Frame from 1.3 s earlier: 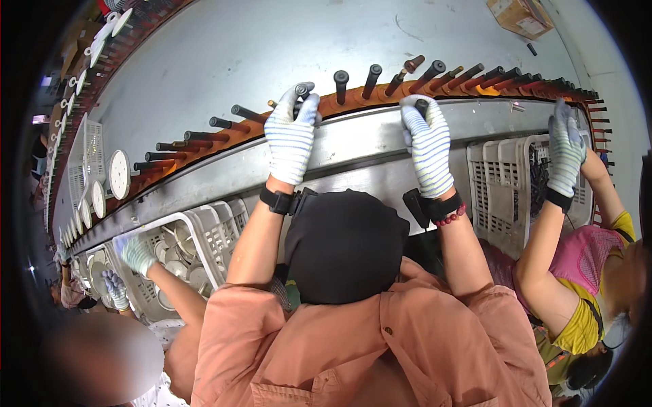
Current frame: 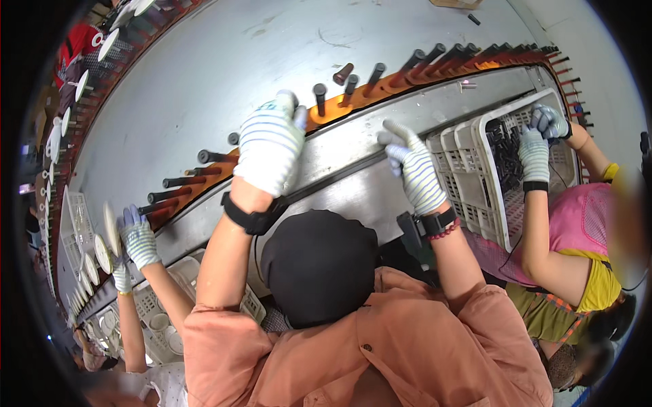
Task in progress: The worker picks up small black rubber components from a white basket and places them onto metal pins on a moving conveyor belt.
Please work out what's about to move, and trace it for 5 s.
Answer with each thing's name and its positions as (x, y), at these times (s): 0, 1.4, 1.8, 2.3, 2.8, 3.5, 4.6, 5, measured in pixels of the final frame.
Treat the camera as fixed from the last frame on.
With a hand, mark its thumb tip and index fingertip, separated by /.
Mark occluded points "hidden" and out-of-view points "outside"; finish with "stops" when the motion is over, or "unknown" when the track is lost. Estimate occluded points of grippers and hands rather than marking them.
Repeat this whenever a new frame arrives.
black rubber sleeve: hidden (517, 75) (529, 43) (538, 63) (557, 71) (545, 76) (528, 46) (525, 44)
small dark rubber piece: hidden (447, 95) (451, 89) (458, 89) (459, 90) (466, 84) (454, 87) (453, 84)
left hand: (303, 110)/(292, 106) (459, 100)/(450, 101) (463, 94)/(456, 97) (469, 94)/(462, 97) (470, 95)/(464, 97) (476, 89)/(472, 91) (464, 91)/(459, 94) (462, 85)/(457, 88)
right hand: (392, 140)/(386, 126) (524, 64)/(519, 61) (517, 32)/(520, 31) (531, 54)/(530, 51) (551, 63)/(554, 64) (544, 75)/(547, 72) (525, 48)/(526, 42) (521, 43)/(521, 39)

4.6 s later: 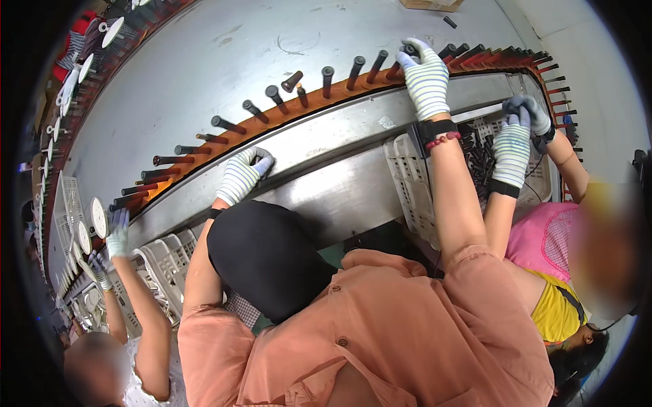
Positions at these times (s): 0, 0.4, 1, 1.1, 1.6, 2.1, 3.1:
small dark rubber piece: (256, 160) (255, 155) (278, 153) (284, 148) (289, 141) (294, 143) (285, 143)
left hand: (270, 159)/(269, 163) (268, 153)/(267, 156) (289, 159)/(293, 151) (296, 153)/(300, 147) (298, 145)/(301, 141) (308, 146)/(309, 148) (299, 146)/(299, 148)
right hand: (399, 53)/(407, 41) (386, 49)/(392, 40) (394, 73)/(403, 59) (387, 61)/(397, 45) (412, 53)/(406, 52) (435, 58)/(434, 53) (420, 55)/(421, 55)

